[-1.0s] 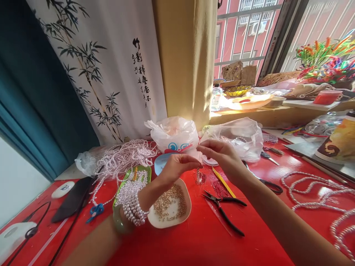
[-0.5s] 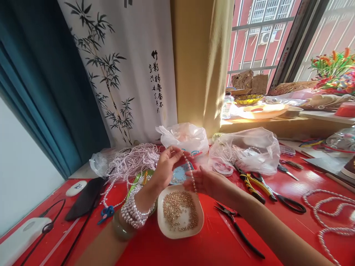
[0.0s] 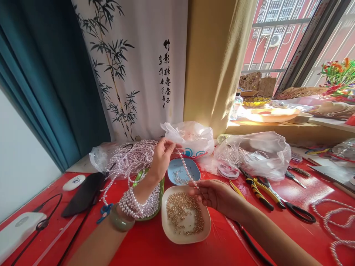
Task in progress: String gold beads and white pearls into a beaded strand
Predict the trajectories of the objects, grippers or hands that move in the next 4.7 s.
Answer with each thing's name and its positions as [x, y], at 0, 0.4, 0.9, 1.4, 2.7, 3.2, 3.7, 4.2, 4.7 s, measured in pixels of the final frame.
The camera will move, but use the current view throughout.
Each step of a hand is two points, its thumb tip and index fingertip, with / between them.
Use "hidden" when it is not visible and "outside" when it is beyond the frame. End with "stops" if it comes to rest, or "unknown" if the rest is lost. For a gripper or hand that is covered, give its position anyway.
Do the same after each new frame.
short pearl and gold bead strand: [186, 169] [187, 168] [190, 167] [190, 167] [190, 167] [192, 169] [192, 168] [192, 172] [210, 187]
left hand: [178, 143]/[175, 145] [176, 143]/[174, 145] [175, 146]/[172, 147] [177, 148]/[174, 149] [175, 147]/[173, 148] [179, 149]/[177, 150] [181, 150]/[178, 151] [187, 152]/[185, 154] [213, 177]/[213, 180]
right hand: [199, 183]/[193, 186] [199, 185]/[196, 191] [204, 180]/[204, 191] [206, 181]/[213, 192] [205, 180]/[203, 191] [207, 187]/[208, 194] [206, 184]/[208, 193] [204, 176]/[196, 183] [210, 171]/[206, 175]

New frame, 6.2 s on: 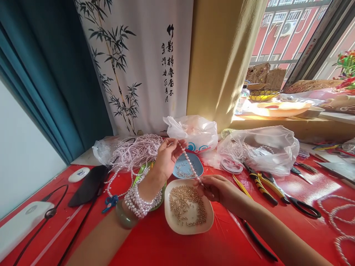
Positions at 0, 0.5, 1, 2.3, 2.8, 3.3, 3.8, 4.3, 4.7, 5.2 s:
short pearl and gold bead strand: [191, 164] [190, 164] [190, 163] [191, 162] [191, 163] [193, 163] [195, 164] [199, 166] [201, 168] [202, 168]
left hand: [178, 142]/[176, 141] [177, 142]/[175, 141] [177, 142]/[175, 141] [177, 143]/[175, 142] [178, 143]/[176, 143] [181, 144]/[179, 144] [183, 145]/[181, 145] [184, 146]/[182, 145] [186, 147]/[184, 147] [189, 148]/[187, 149]
right hand: [202, 178]/[199, 189] [202, 180]/[199, 193] [203, 181]/[201, 192] [204, 179]/[201, 188] [204, 178]/[199, 187] [206, 181]/[200, 184] [207, 178]/[201, 185] [209, 178]/[204, 183] [209, 176]/[210, 187] [209, 173]/[211, 185]

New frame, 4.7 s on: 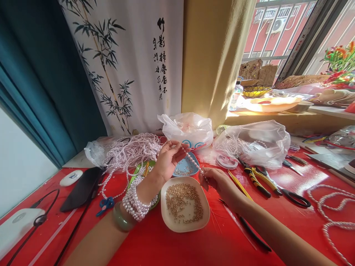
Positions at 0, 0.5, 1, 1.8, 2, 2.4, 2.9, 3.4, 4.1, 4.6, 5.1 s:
short pearl and gold bead strand: [196, 165] [197, 165] [198, 165] [201, 167] [201, 168] [202, 169] [205, 172] [208, 175] [210, 177] [213, 179] [214, 186]
left hand: [181, 144]/[179, 144] [184, 145]/[181, 146] [188, 149]/[184, 150] [191, 152]/[188, 153] [192, 153]/[189, 154] [194, 154]/[190, 156] [197, 155]/[193, 158] [199, 156]/[195, 160] [200, 158]/[198, 161] [199, 159]/[199, 160] [209, 169]/[208, 171]
right hand: [204, 172]/[205, 183] [204, 170]/[206, 182] [205, 171]/[206, 180] [206, 171]/[207, 181] [206, 172]/[205, 181] [206, 171]/[206, 181] [205, 170]/[204, 181] [202, 166]/[204, 182] [200, 164]/[207, 188] [204, 159]/[202, 177] [212, 158]/[209, 162]

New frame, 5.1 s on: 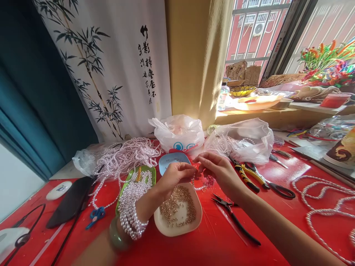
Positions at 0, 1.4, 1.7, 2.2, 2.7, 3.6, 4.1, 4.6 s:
short pearl and gold bead strand: [202, 186] [210, 158] [212, 163] [230, 165] [219, 156] [202, 149] [199, 158] [186, 186]
left hand: [197, 169]/[197, 171] [181, 173]/[183, 172] [185, 175]/[187, 174] [182, 165]/[184, 165] [164, 194]/[168, 193] [171, 213]/[176, 206] [183, 181]/[186, 180] [188, 176]/[188, 174]
right hand: [199, 158]/[197, 163] [247, 139]/[247, 136] [249, 138]/[249, 136] [239, 135]/[238, 136] [233, 119]/[231, 120] [216, 99]/[213, 100] [204, 122]/[203, 125] [188, 148]/[185, 150]

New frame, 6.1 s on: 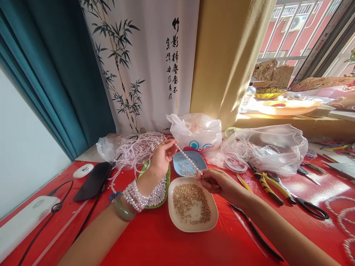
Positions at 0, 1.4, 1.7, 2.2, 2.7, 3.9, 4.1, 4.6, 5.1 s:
short pearl and gold bead strand: [187, 158] [191, 159] [193, 160] [196, 162] [197, 164] [203, 169] [205, 171] [211, 177] [220, 190]
left hand: [173, 142]/[173, 140] [179, 146]/[179, 144] [181, 147]/[181, 146] [184, 149]/[182, 147] [186, 150]/[184, 149] [191, 155]/[191, 154] [192, 156]/[191, 154] [194, 157]/[193, 156] [197, 159]/[196, 158]
right hand: [203, 174]/[199, 180] [205, 171]/[204, 182] [205, 173]/[202, 182] [205, 171]/[203, 181] [205, 170]/[203, 180] [208, 172]/[203, 178] [206, 170]/[204, 179] stops

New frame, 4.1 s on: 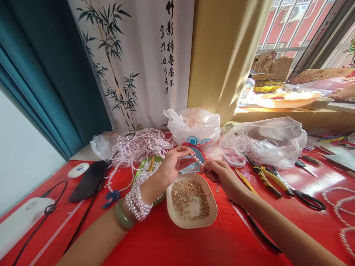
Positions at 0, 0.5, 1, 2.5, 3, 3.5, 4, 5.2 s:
short pearl and gold bead strand: [204, 166] [210, 173] [219, 186] [221, 195] [219, 179] [220, 188] [219, 187] [228, 188]
left hand: [190, 151]/[189, 150] [192, 153]/[191, 152] [195, 155]/[194, 154] [200, 158]/[198, 158] [201, 160]/[200, 159] [212, 175]/[210, 173] [175, 164]/[175, 163] [188, 168]/[186, 164]
right hand: [205, 165]/[203, 175] [206, 166]/[206, 175] [206, 164]/[204, 175] [205, 166]/[206, 178] [207, 160]/[204, 169] [218, 148]/[212, 151] [220, 146]/[217, 151] [194, 178]/[196, 186]

